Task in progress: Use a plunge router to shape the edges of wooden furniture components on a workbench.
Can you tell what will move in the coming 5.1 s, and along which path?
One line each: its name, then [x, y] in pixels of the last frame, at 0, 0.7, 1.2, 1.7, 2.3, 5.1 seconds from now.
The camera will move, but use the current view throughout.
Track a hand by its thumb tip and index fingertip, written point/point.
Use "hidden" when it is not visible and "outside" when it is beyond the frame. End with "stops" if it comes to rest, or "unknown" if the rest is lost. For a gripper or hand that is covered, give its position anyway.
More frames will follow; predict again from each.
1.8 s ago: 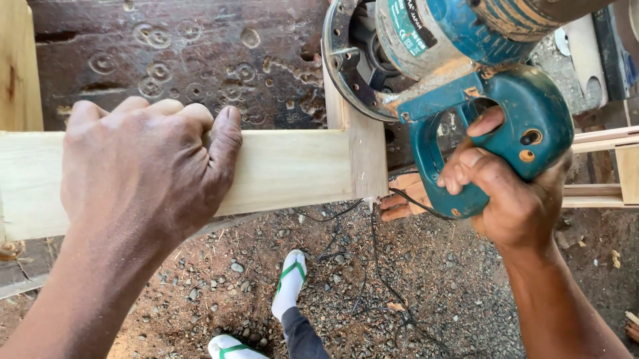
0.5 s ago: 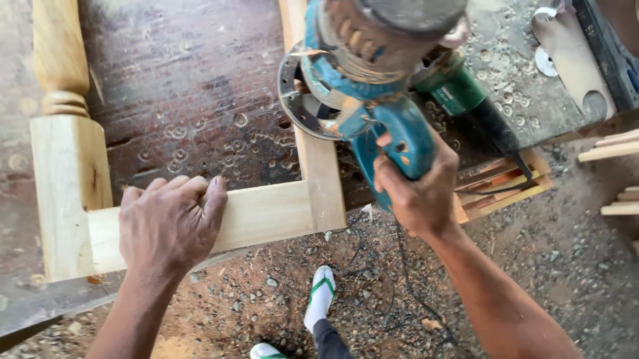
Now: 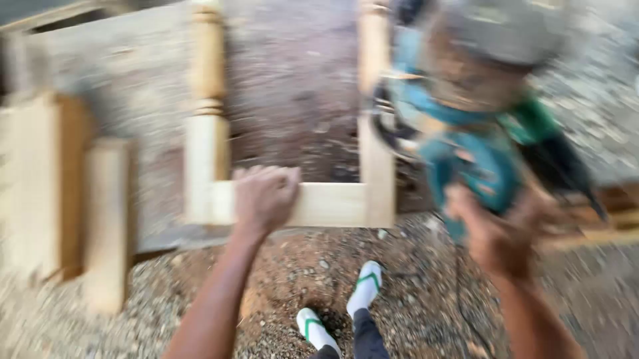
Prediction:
teal plunge router: [464, 105] outside hidden hidden outside outside
pale wooden frame with turned legs: [295, 204] [281, 196] [319, 196] [347, 183] stops
left hand: [296, 172]/[282, 196] [294, 168]/[281, 184] [320, 166]/[309, 185] [396, 217]/[353, 184] [396, 217]/[365, 182] outside/[367, 265]
right hand: [460, 187]/[464, 164] outside outside outside outside unknown

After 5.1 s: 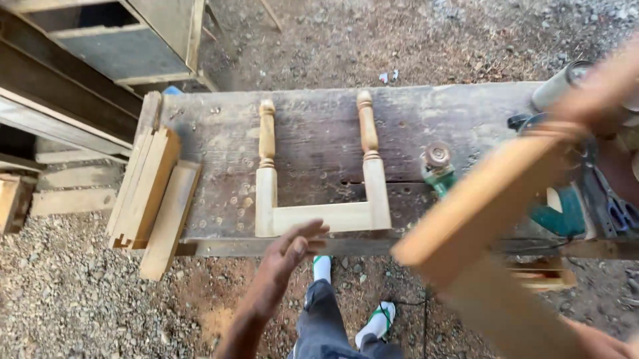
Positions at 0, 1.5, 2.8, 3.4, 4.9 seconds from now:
teal plunge router: [554, 189] [551, 143] hidden [462, 240] [423, 229]
wooden frame with reddish turned legs: hidden [342, 195] [336, 212] [317, 221] [317, 216]
left hand: [304, 245]/[319, 224] [424, 246]/[412, 213] [392, 204]/[379, 193] [336, 201]/[325, 208] [336, 192]/[326, 201]

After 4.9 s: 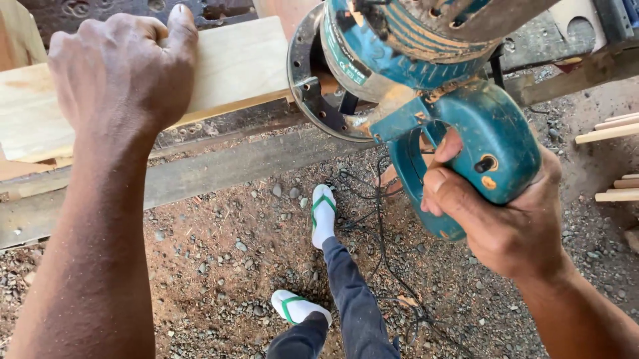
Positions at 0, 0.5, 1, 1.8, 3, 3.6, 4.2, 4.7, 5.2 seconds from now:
teal plunge router: [419, 75] [413, 66] [402, 57] [404, 32] outside outside outside outside outside
wooden frame with reddish turned legs: [150, 90] [144, 94] [136, 103] [146, 117] [149, 129] stops
left hand: [184, 7]/[169, 49] [183, 12]/[170, 46] [181, 20]/[175, 68] [194, 38]/[185, 91] [203, 53]/[191, 106] [207, 58]/[191, 108] stops
right hand: [437, 175]/[438, 154] [427, 177]/[427, 158] [428, 173]/[426, 154] [429, 148]/[429, 129] [421, 76]/[412, 66] [410, 44]/[405, 29] [406, 19]/[402, 15] [401, 8]/[399, 3] outside

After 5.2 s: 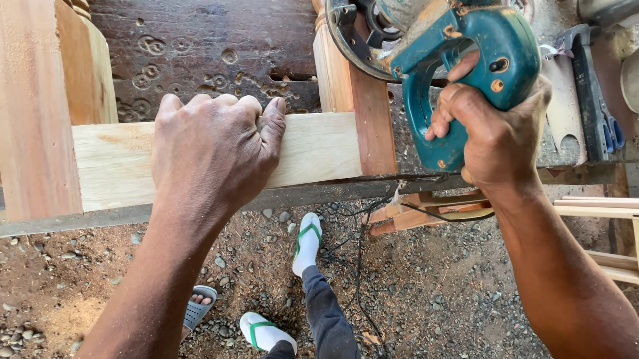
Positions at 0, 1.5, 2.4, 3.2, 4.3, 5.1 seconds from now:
teal plunge router: [444, 30] [382, 13] [396, 8] [397, 5] [397, 44] [399, 74]
wooden frame with reddish turned legs: [220, 157] [231, 162] [233, 157] [234, 156] [228, 157] [225, 153]
left hand: [281, 105]/[249, 137] [290, 110]/[253, 146] [291, 109]/[253, 142] [289, 110]/[252, 143] [265, 91]/[243, 139] [257, 85]/[235, 132]
right hand: [454, 87]/[454, 82] [438, 65]/[424, 39] [445, 62]/[449, 51] [443, 72]/[444, 51] [453, 111]/[450, 101] [459, 140]/[454, 126]

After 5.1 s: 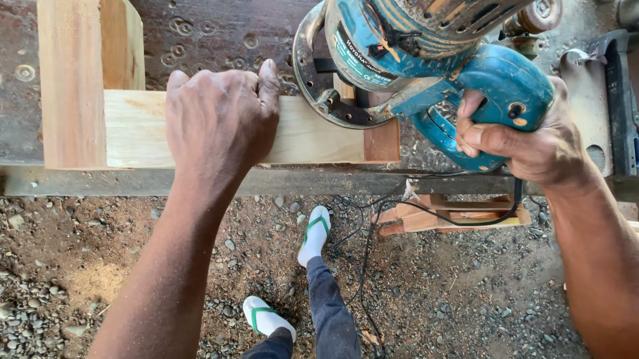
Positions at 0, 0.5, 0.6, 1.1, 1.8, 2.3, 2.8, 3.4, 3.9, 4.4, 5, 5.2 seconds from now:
teal plunge router: [419, 60] [412, 71] [412, 73] [421, 77] [431, 78] [406, 77] [373, 48] [308, 51] [267, 43] [210, 35] [91, 42] [97, 37]
wooden frame with reddish turned legs: [235, 130] [231, 124] [228, 122] [224, 117] [245, 117] [245, 119] [244, 112] [238, 114] [234, 119] [223, 125] [197, 130] [189, 129]
left hand: [272, 63]/[247, 110] [269, 56]/[246, 99] [268, 55]/[246, 97] [268, 48]/[247, 90] [157, 167]/[53, 102] [151, 150]/[69, 104] [157, 145]/[51, 85] [156, 148]/[48, 88] [154, 150]/[38, 90] [151, 149]/[33, 91] [136, 155]/[12, 90] [132, 155]/[7, 88]
right hand: [476, 135]/[472, 119] [471, 149]/[470, 134] [472, 150]/[471, 134] [478, 154]/[471, 129] [492, 156]/[482, 130] [485, 159]/[471, 132] [452, 144]/[445, 117] [388, 139]/[374, 112] [357, 139]/[340, 106] [311, 134]/[297, 103] [210, 144]/[183, 93] [212, 141]/[197, 105]

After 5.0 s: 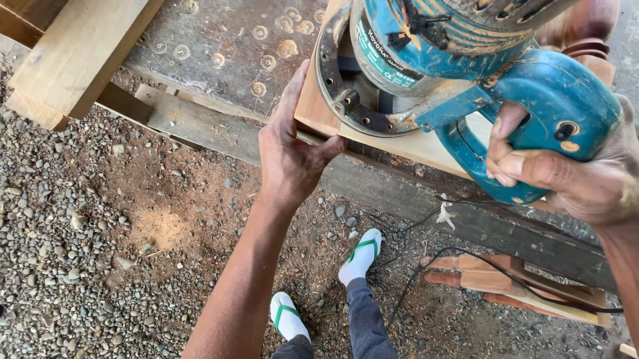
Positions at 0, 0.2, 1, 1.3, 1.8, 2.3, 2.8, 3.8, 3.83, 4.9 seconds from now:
teal plunge router: [454, 60] [444, 55] [423, 38] [408, 27] outside outside outside outside outside outside
wooden frame with reddish turned legs: [424, 142] [423, 139] [418, 132] [417, 122] [410, 109] [412, 100] [413, 99] [441, 121] [441, 120] [438, 94]
left hand: [346, 140]/[305, 59] [345, 139]/[308, 57] [347, 136]/[303, 59] [342, 128]/[296, 53] [339, 129]/[293, 47] [343, 127]/[296, 42] [346, 128]/[297, 41] [342, 135]/[299, 50] [343, 134]/[299, 49] [347, 130]/[299, 55]
right hand: [515, 166]/[509, 120] [503, 162]/[496, 130] [470, 159]/[468, 124] [427, 151]/[422, 126] [430, 115]/[428, 88] [450, 69]/[449, 44] [453, 37]/outside outside outside outside

